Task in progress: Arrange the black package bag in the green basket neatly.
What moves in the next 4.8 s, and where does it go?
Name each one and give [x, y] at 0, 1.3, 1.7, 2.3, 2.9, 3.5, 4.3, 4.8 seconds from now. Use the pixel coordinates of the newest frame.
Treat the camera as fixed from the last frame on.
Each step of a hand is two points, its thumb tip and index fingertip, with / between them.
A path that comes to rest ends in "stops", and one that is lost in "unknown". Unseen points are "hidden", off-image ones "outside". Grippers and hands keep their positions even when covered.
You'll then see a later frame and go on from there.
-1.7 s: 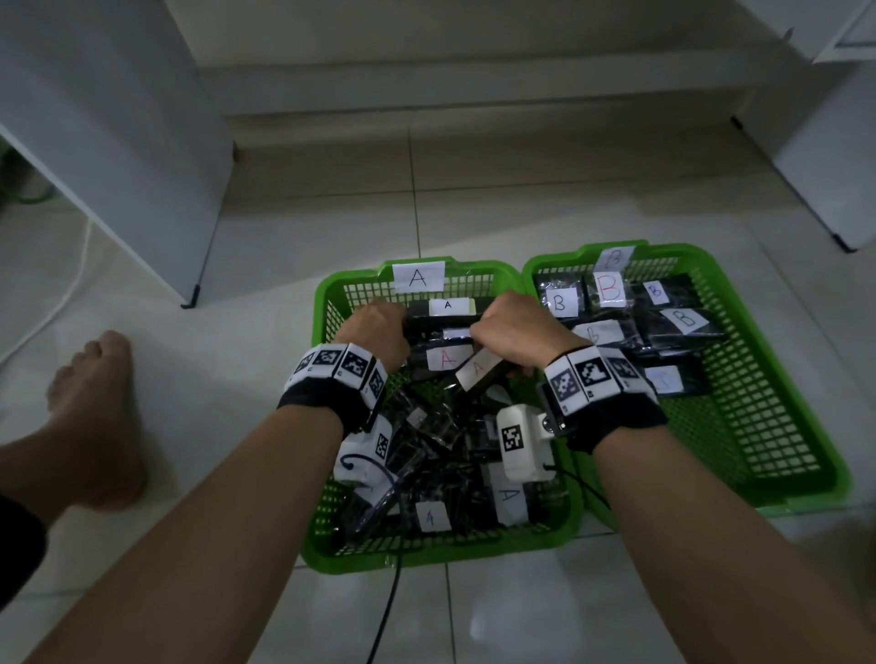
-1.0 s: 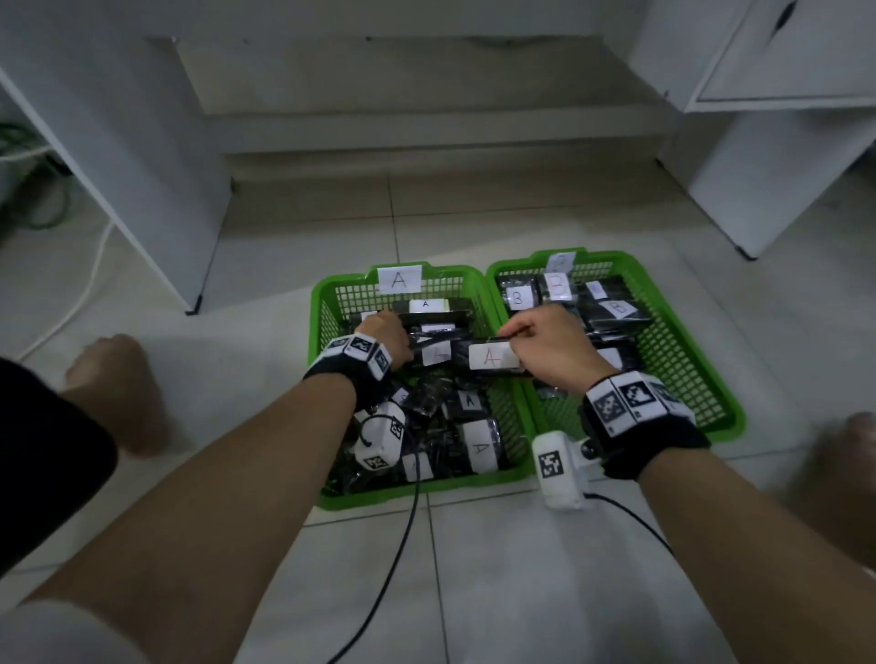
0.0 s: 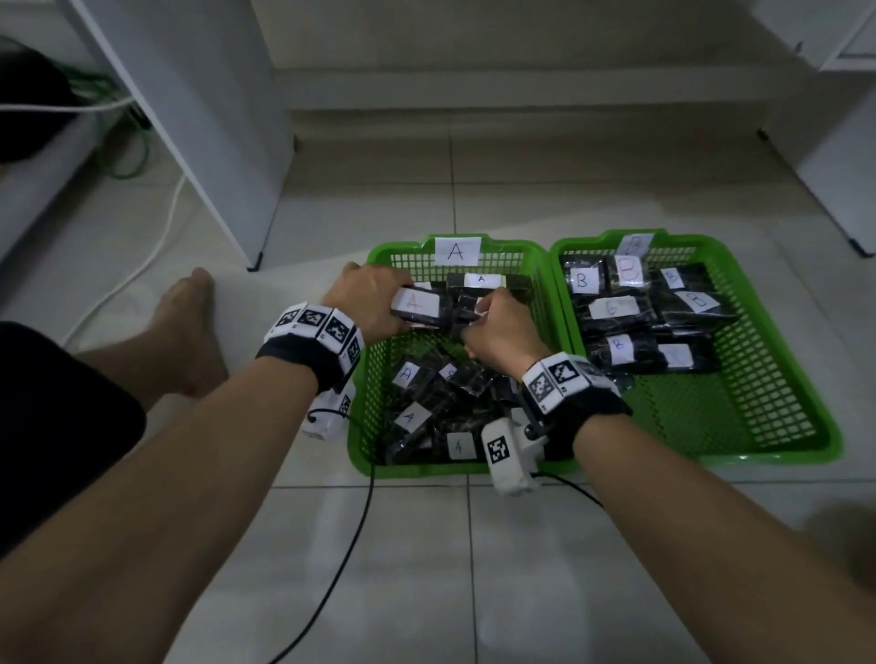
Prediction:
black package with red A label: [422, 305] [422, 306] [425, 309] [430, 323] [438, 314] stops
small black package with blue A label: hidden [472, 334] [493, 313] [495, 313] stops
left hand: [413, 322]/[409, 299] [409, 339]/[412, 308] [419, 342]/[412, 310] [403, 334]/[416, 306] [450, 370]/[439, 378] [428, 367]/[420, 374] [409, 351]/[416, 347] [423, 368]/[423, 350]
right hand: [462, 338]/[469, 323] [480, 331]/[477, 333] [499, 308]/[497, 307] [504, 311]/[508, 299] stops

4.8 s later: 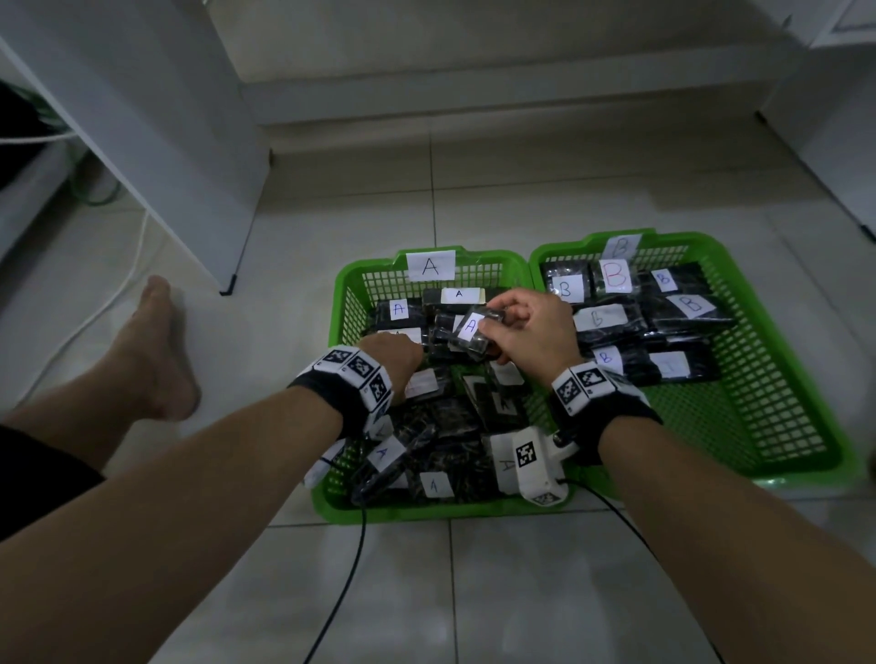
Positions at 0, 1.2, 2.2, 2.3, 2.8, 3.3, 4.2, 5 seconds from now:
small black package with blue A label: [475, 329] [473, 327] [472, 324] [471, 322] [455, 305] [384, 301] stops
black package with red A label: [422, 383] [401, 362] [416, 365] [407, 366] stops
black package with red A label: hidden hidden hidden hidden [467, 338] [467, 338] hidden [447, 302]
left hand: [398, 392]/[396, 374] [378, 353]/[394, 339] [392, 356]/[392, 345] [393, 356]/[392, 348] [452, 330]/[442, 324] [373, 317]/[365, 316] [374, 311]/[370, 307] [376, 315]/[370, 310]
right hand: [486, 326]/[489, 316] [485, 325]/[488, 314] [484, 324]/[487, 311] [483, 323]/[486, 310] [467, 318]/[478, 305] [479, 406]/[458, 380] [474, 354]/[470, 339] [449, 331]/[461, 304]

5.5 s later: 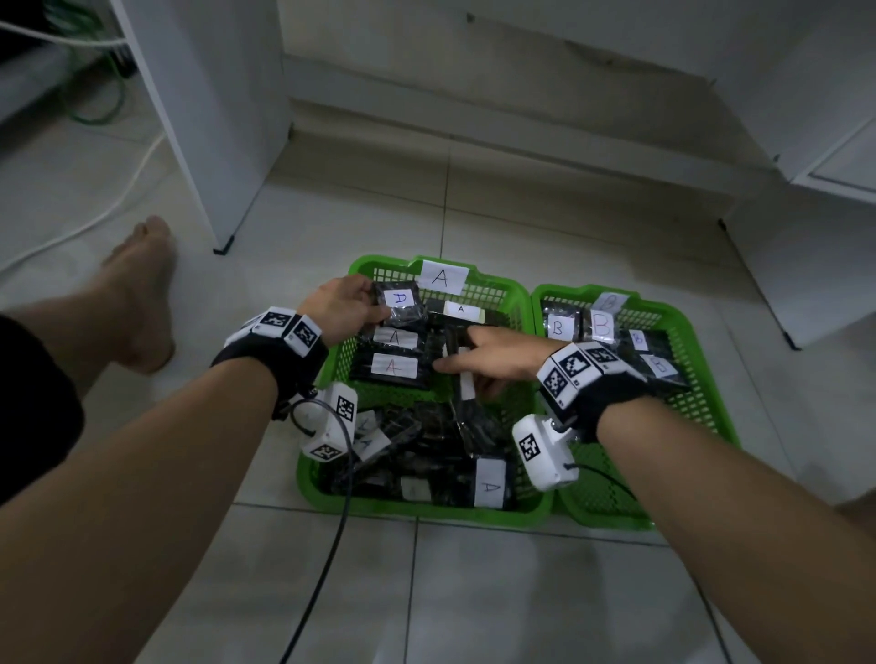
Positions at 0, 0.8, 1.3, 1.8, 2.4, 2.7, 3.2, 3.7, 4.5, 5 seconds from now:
small black package with blue A label: [400, 300] [399, 300] [400, 301] [399, 297] [398, 296] [398, 296] [401, 303] [392, 344] [392, 298] [388, 302]
black package with red A label: [464, 379] [454, 370] [449, 365] hidden hidden hidden [457, 331] [458, 343] [488, 338] [461, 351]
left hand: [390, 312]/[384, 307] [390, 310]/[384, 304] [392, 313]/[387, 306] [391, 309]/[388, 302] [390, 308]/[384, 303] [390, 307]/[384, 302] [393, 311]/[386, 305] [392, 386]/[363, 374] [380, 314]/[380, 301] [374, 312]/[373, 297]
right hand: [432, 364]/[455, 359] [484, 379]/[490, 378] [450, 402]/[452, 404] [468, 371]/[464, 352] [484, 364]/[482, 342] [479, 362]/[471, 350] [482, 363]/[481, 350] [480, 369]/[482, 352] [488, 344]/[478, 328] [482, 350]/[469, 348]

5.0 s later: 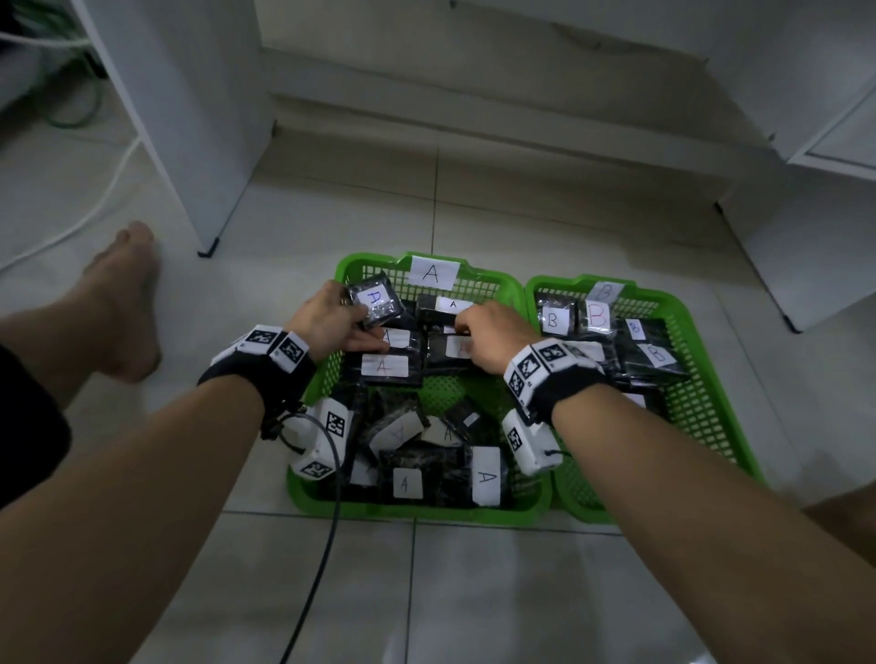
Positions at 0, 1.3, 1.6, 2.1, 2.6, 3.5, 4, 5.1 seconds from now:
small black package with blue A label: [376, 300] [385, 308] [423, 306] [389, 346] [374, 417] [367, 385] stops
black package with faint white label: [439, 433] [439, 433] [439, 433] [434, 428] [464, 421] [485, 365] [442, 316] [382, 298]
long black package with blue A label: hidden hidden hidden hidden hidden hidden [358, 287] [356, 259]
left hand: [363, 311]/[360, 295] [373, 318]/[367, 313] [409, 311]/[408, 312] [381, 331]/[375, 352] [375, 402]/[382, 393] [356, 396]/[367, 381] [321, 269]/[330, 283] [323, 272]/[329, 270]
right hand: [475, 345]/[462, 344] [489, 354]/[477, 340] [448, 344]/[445, 281] [450, 444]/[437, 409] [456, 421]/[455, 408] [485, 372]/[476, 347] [449, 331]/[447, 325] [408, 305]/[406, 298]

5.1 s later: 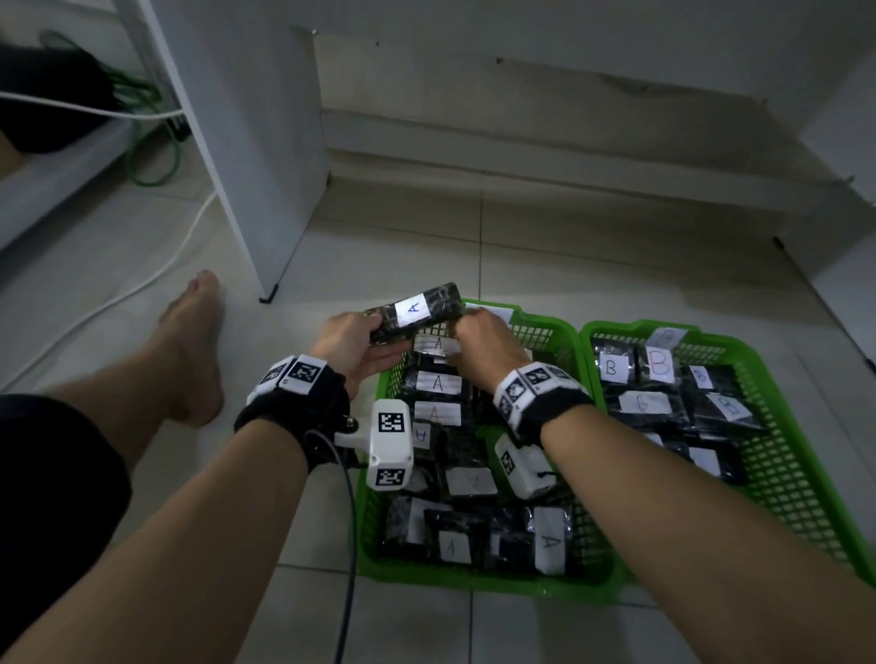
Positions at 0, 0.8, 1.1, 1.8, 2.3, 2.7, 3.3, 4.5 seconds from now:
small black package with blue A label: [420, 437] [420, 437] [420, 437] [420, 437] [420, 437] [420, 437] [420, 437] [382, 323]
long black package with blue A label: [415, 311] [520, 349] [523, 406] [517, 375] stops
black package with faint A label: [469, 479] [469, 479] [469, 479] [469, 479] [483, 483] [501, 447] [483, 369] [427, 376]
left hand: [382, 323]/[387, 321] [492, 339]/[485, 336] [477, 385]/[477, 390] [471, 396]/[479, 392] [457, 476]/[459, 461] [485, 447]/[480, 450] [455, 377]/[461, 355] [414, 341]/[366, 316]
right hand: [461, 352]/[459, 345] [535, 397]/[540, 354] [541, 431]/[539, 399] [550, 387]/[545, 374] [495, 514]/[493, 476] [505, 471]/[492, 430] [464, 389]/[486, 376] [449, 389]/[443, 374]

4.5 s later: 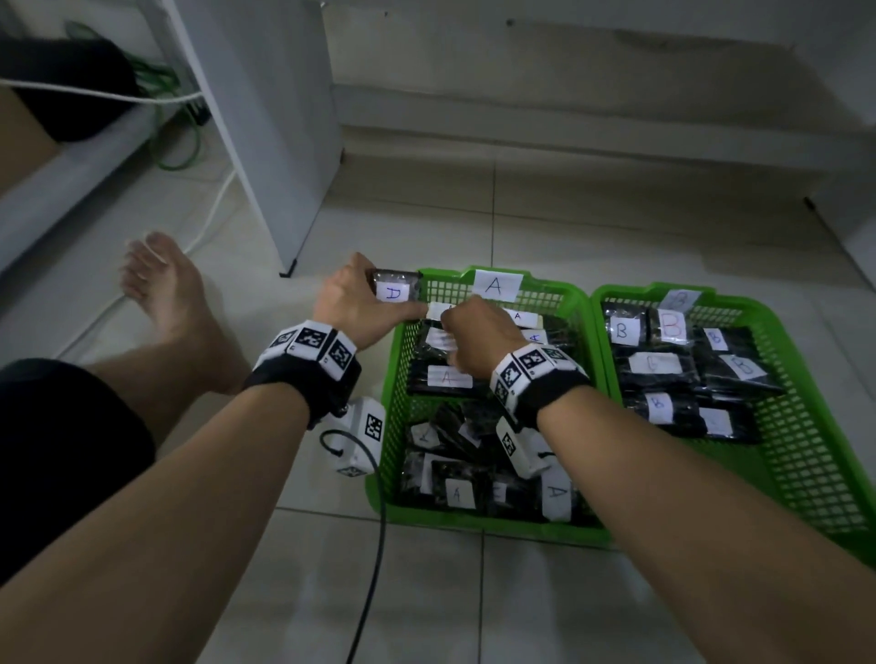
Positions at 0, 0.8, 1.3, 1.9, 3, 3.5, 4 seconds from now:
small black package with blue A label: [394, 288] [417, 367] [409, 354] [438, 353] hidden [467, 315] [481, 321]
black package with faint A label: [439, 340] [459, 350] stops
black package with small A label: [465, 430] [466, 433] [461, 415] [552, 351] [557, 313] [524, 314] hidden
left hand: [425, 305]/[379, 283] [418, 359]/[426, 353] [407, 350]/[413, 345] [448, 347]/[442, 348] [464, 360]/[469, 347] [460, 323]/[465, 299] [466, 319]/[459, 303]
right hand: [461, 353]/[455, 338] [462, 432]/[466, 413] [454, 425]/[464, 403] [564, 356]/[554, 332] [552, 330]/[564, 300] [542, 330]/[538, 318] [485, 358]/[479, 305]

